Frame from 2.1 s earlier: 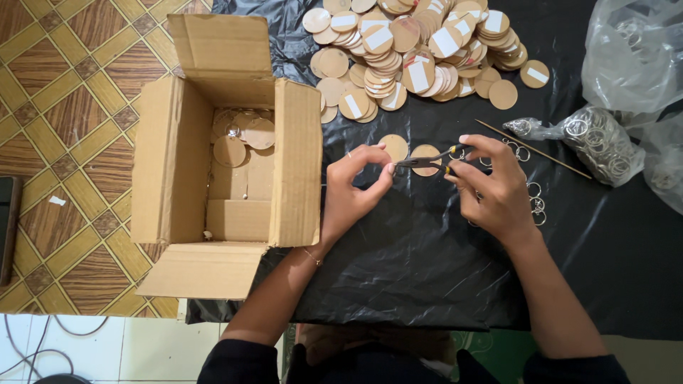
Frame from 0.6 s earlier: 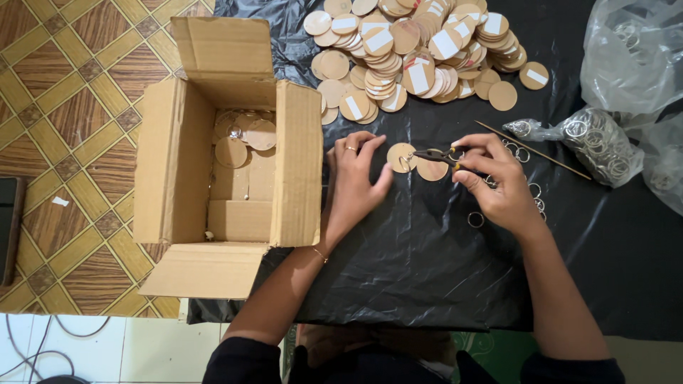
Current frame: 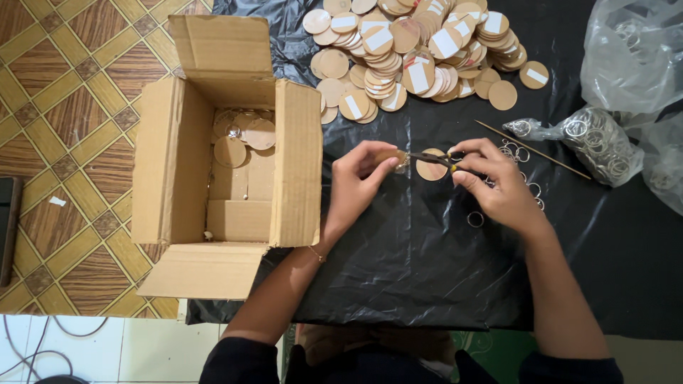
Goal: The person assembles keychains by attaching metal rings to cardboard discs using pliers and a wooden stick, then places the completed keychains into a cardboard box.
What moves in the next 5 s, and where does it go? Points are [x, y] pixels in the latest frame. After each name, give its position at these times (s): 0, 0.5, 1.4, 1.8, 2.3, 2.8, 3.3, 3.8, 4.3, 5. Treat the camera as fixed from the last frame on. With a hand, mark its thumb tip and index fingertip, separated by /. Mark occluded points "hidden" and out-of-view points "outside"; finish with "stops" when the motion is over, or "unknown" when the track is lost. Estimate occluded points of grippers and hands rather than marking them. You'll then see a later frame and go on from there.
black pliers with yellow-trimmed handles: [441, 160] [441, 164] [440, 167] [440, 166] [440, 166] [440, 172] [438, 168] [435, 170] [433, 168] [441, 177]
metal key ring with chain: [402, 164] [401, 168] [400, 174] [399, 174] [398, 172] [399, 176] [396, 174] [393, 172] [392, 170] [401, 183]
left hand: [397, 159]/[394, 147] [400, 163]/[400, 151] [404, 170]/[403, 158] [404, 169]/[403, 158] [400, 164]/[400, 159] [402, 169]/[401, 164] [400, 165]/[399, 158] [397, 161]/[397, 158] [394, 159]/[396, 153] [403, 171]/[406, 162]
right hand: [454, 173]/[452, 177] [456, 174]/[456, 183] [456, 173]/[459, 184] [456, 173]/[457, 183] [455, 171]/[454, 179] [455, 171]/[456, 185] [453, 176]/[455, 186] [448, 175]/[453, 189] [447, 179]/[448, 189] [456, 184]/[462, 200]

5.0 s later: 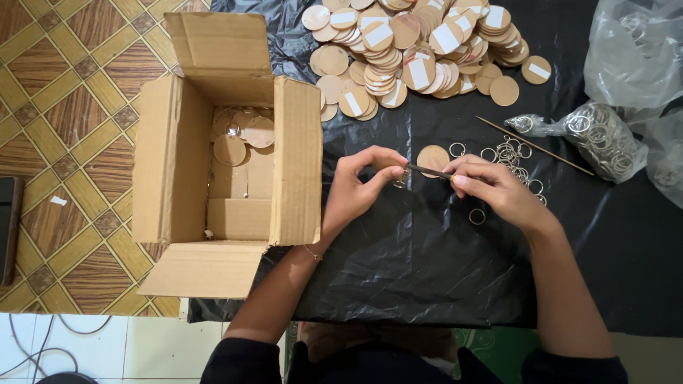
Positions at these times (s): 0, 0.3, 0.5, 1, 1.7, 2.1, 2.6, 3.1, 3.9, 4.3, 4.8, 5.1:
black pliers with yellow-trimmed handles: [441, 174] [442, 171] [438, 166] [420, 164] [428, 157] [427, 158] [427, 159] [429, 161] [432, 158] [439, 163] [439, 168] [472, 157]
round brown cardboard disc: [388, 164] [388, 164] [385, 160] [375, 154] [376, 155] [377, 157] [377, 158] [379, 160] [380, 160] [385, 163] [408, 177] [400, 172]
metal key ring with chain: [400, 180] [400, 179] [399, 167] [388, 153] [391, 155] [392, 156] [394, 159] [395, 161] [397, 161] [401, 163] [415, 186] [433, 168]
left hand: [403, 168]/[405, 159] [403, 168]/[404, 155] [404, 164]/[399, 149] [390, 153]/[387, 148] [390, 158]/[388, 154] [392, 158]/[391, 155] [393, 158]/[392, 159] [396, 160]/[393, 163] [396, 162]/[392, 161] [399, 168]/[397, 165] [412, 175]/[404, 161] [405, 169]/[395, 149]
right hand: [456, 180]/[462, 197] [456, 179]/[462, 195] [451, 176]/[456, 190] [435, 176]/[434, 187] [442, 174]/[444, 177] [441, 174]/[443, 177] [442, 174]/[442, 177] [443, 176]/[446, 177] [444, 172]/[446, 174] [452, 167]/[462, 184] [410, 189]/[443, 194] [442, 175]/[451, 159]

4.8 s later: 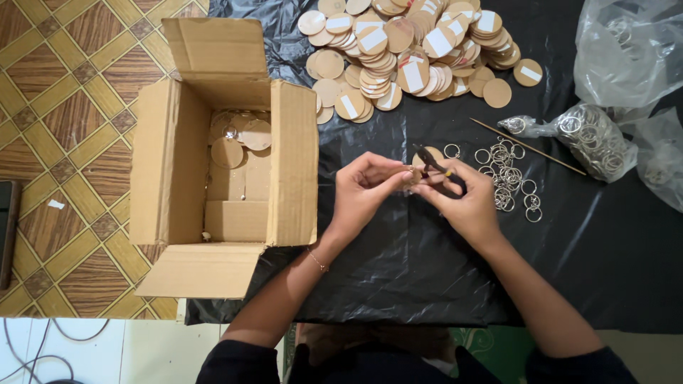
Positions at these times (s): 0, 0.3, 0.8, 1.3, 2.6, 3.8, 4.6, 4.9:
black pliers with yellow-trimmed handles: [435, 167] [468, 157] [489, 140] [494, 140] [465, 147] [528, 117] [517, 115] [529, 115]
round brown cardboard disc: [406, 177] [398, 172] [411, 186] [416, 197] [231, 151] [244, 163] stops
metal key ring with chain: [413, 186] [430, 168] [442, 169] [446, 166] [223, 115] [258, 132] stops
left hand: [409, 174]/[401, 161] [403, 168]/[392, 149] [419, 188]/[414, 164] [419, 197]/[418, 164] [232, 126]/[229, 105] [442, 250]/[426, 250] [423, 174]/[423, 136] [431, 182]/[419, 158]
right hand: [408, 189]/[440, 193] [439, 175]/[448, 159] [456, 159]/[481, 176] [456, 153]/[486, 182] [450, 163]/[458, 178] [534, 133]/[514, 150] [529, 125]/[510, 119] [519, 129]/[513, 129]

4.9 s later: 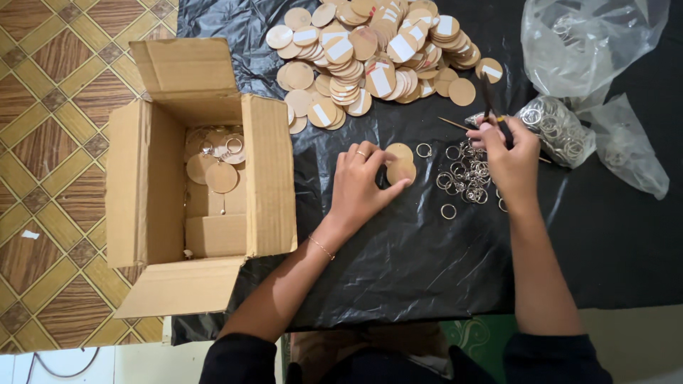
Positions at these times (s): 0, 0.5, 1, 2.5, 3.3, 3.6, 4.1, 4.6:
black pliers with yellow-trimmed handles: [490, 111] [502, 107] [497, 110] [412, 164] [409, 176] [420, 162] [441, 142] [433, 153]
metal key ring with chain: hidden hidden hidden [370, 164] [371, 163] [371, 161] [394, 172] [396, 176]
left hand: [405, 181]/[391, 159] [452, 174]/[448, 162] [458, 178]/[451, 160] [365, 154]/[371, 159] [366, 159]/[373, 159] [368, 157]/[374, 156] [381, 165]/[380, 158] [398, 176]/[394, 172]
right hand: [482, 124]/[476, 125] [493, 121]/[487, 124] [489, 122]/[494, 144] [389, 185]/[401, 171] [382, 187]/[411, 203] [393, 185]/[408, 178] [408, 172]/[445, 182] [401, 173]/[433, 186]

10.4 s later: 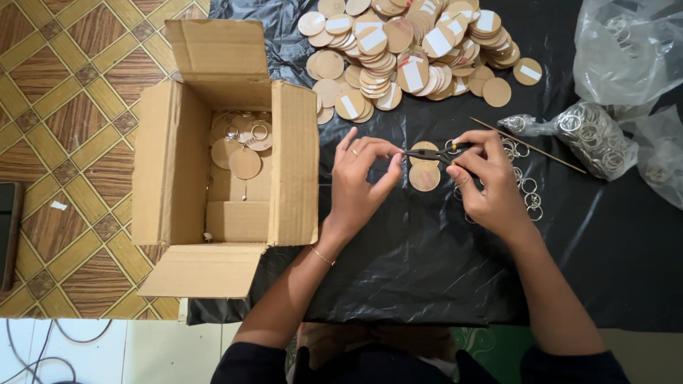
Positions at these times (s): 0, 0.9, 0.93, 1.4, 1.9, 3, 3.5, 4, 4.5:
black pliers with yellow-trimmed handles: [441, 156] [441, 158] [440, 158] [469, 144] [468, 145] [450, 158] [451, 167] stops
round brown cardboard disc: [424, 176] [424, 176] [424, 176] [424, 176] [403, 168] [398, 160] [395, 168] stops
metal key ring with chain: [401, 158] [401, 161] [401, 161] [422, 153] [426, 156] [408, 169] [408, 183] stops
left hand: [400, 156]/[399, 153] [399, 159]/[398, 160] [399, 159]/[398, 160] [393, 158]/[400, 149] [414, 178]/[406, 165] [406, 158]/[408, 152] [407, 168]/[411, 160] stops
right hand: [451, 164]/[455, 170] [448, 168]/[456, 163] [448, 168]/[456, 163] [476, 154]/[485, 160] [479, 154]/[487, 163] [460, 164]/[468, 175] [461, 170]/[469, 183] [458, 173]/[467, 191] [461, 174]/[471, 194]

